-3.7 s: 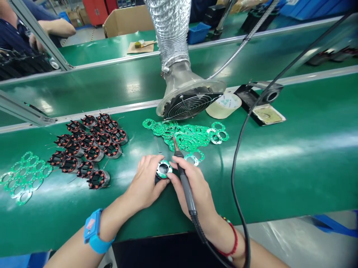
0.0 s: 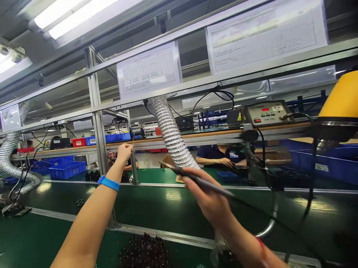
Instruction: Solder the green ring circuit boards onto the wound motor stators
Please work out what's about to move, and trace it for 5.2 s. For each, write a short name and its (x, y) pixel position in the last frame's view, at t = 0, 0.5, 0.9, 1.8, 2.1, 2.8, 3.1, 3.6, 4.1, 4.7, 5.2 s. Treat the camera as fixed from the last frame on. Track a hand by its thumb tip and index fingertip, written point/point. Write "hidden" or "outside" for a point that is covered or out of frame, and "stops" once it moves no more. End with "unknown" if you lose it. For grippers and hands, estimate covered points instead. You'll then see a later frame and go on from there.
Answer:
soldering iron: (201, 182) (153, 151) (152, 162) (155, 150) (152, 153) (233, 258) outside outside outside outside outside
thin solder wire: hidden (132, 148) (133, 152) (131, 150) (132, 152) (163, 239) outside outside outside outside outside
left hand: (134, 144)/(132, 145) (129, 145)/(127, 147) (128, 145)/(126, 148) (121, 149)/(123, 151) (121, 151)/(123, 154) (148, 231)/(145, 236) outside outside outside outside outside
right hand: (185, 181)/(181, 172) (139, 150)/(139, 148) (140, 160)/(140, 158) (143, 150)/(143, 147) (141, 154)/(141, 152) (207, 249)/(199, 238) outside outside outside outside outside

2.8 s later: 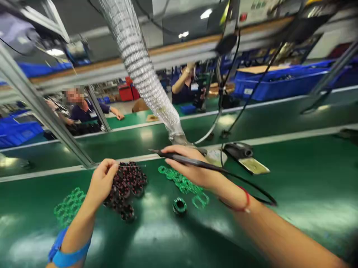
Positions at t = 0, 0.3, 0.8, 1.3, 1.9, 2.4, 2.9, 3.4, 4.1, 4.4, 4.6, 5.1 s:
soldering iron: (185, 159) (228, 207) (222, 218) (227, 220) (224, 220) (228, 221) (226, 220) (229, 222) (230, 222) (242, 219) (261, 202) (239, 186)
wound stator topped with green ring board: (180, 206) (180, 206) (180, 206) (180, 206) (180, 206) (180, 206) (180, 206) (180, 206) (180, 206) (180, 206) (183, 207) (155, 152)
thin solder wire: (132, 165) (161, 195) (165, 200) (170, 200) (172, 200) (175, 201) (175, 200) (177, 201) hidden hidden hidden hidden
left hand: (116, 164)/(116, 169) (151, 194)/(150, 199) (154, 196)/(153, 200) (161, 196)/(160, 200) (165, 196)/(165, 200) (171, 197)/(171, 201) (169, 197)/(170, 201) (172, 199)/(173, 203) (164, 198)/(168, 188) (176, 218)/(181, 191) (181, 217)/(187, 194) (154, 157)/(148, 146)
right hand: (166, 160)/(161, 155) (210, 201)/(208, 200) (206, 212)/(204, 210) (211, 214)/(208, 210) (210, 215)/(207, 211) (212, 216)/(209, 211) (211, 217)/(208, 211) (214, 218)/(210, 211) (213, 218)/(211, 212) (225, 212)/(222, 205) (239, 192)/(237, 186) (228, 180)/(226, 171)

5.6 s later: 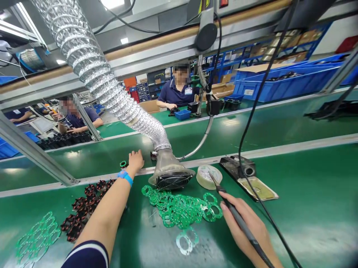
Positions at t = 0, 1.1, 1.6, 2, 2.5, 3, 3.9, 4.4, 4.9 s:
soldering iron: (238, 217) (234, 234) (190, 246) outside outside outside outside outside outside
black copper-wound stator: hidden (123, 198) (148, 267) outside (152, 251) (158, 239) (159, 241) (161, 243) (157, 248)
left hand: (144, 159)/(140, 153) (129, 194)/(127, 195) (136, 265)/(139, 233) outside/(154, 236) (156, 265)/(159, 242) (163, 250)/(160, 228) (164, 251)/(161, 228) (164, 251)/(163, 230) (163, 257)/(159, 235)
right hand: (222, 206)/(218, 194) (215, 217)/(209, 203) (182, 253)/(177, 229) outside/(163, 253) outside/(181, 248) outside outside/(202, 266) outside/(198, 258) outside/(194, 262)

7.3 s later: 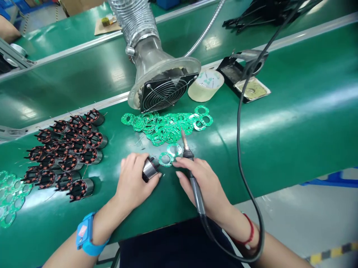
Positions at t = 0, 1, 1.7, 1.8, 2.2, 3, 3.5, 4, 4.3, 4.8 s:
soldering iron: (194, 182) (177, 181) (159, 165) (156, 167) (171, 178) (175, 172) (164, 178) (160, 169) (162, 180) (201, 172)
black copper-wound stator: (149, 169) (154, 172) (149, 161) (149, 162) (152, 168) (152, 170) (150, 168) (148, 165) stops
green ring circuit board: (166, 159) (169, 172) (153, 157) (151, 159) (154, 164) (153, 167) (150, 165) (149, 163) (148, 165) (148, 162)
left hand: (156, 171)/(151, 157) (151, 182)/(154, 164) (146, 168)/(149, 156) (147, 167)/(149, 156) (156, 169)/(155, 156) (154, 172)/(158, 156) (150, 176)/(146, 147) (140, 162)/(142, 165) (143, 162)/(143, 165) (137, 160)/(137, 166)
right hand: (180, 172)/(174, 160) (161, 181)/(160, 161) (152, 163)/(142, 150) (150, 164)/(141, 152) (162, 168)/(150, 156) (164, 168)/(157, 156) (159, 173)/(144, 159) (145, 173)/(143, 152) (152, 175)/(138, 162) (173, 168)/(166, 154)

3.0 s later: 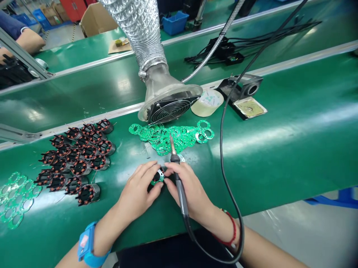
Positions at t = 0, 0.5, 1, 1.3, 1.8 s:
soldering iron: (179, 182) (169, 187) (166, 179) (167, 189) (204, 184)
left hand: (160, 181)/(163, 166) (155, 185)/(152, 156) (147, 170)/(148, 173) (149, 171)/(149, 173) (144, 169)/(143, 174)
right hand: (169, 178)/(163, 165) (164, 182)/(151, 168) (151, 181)/(150, 161) (158, 184)/(146, 171) (178, 178)/(172, 165)

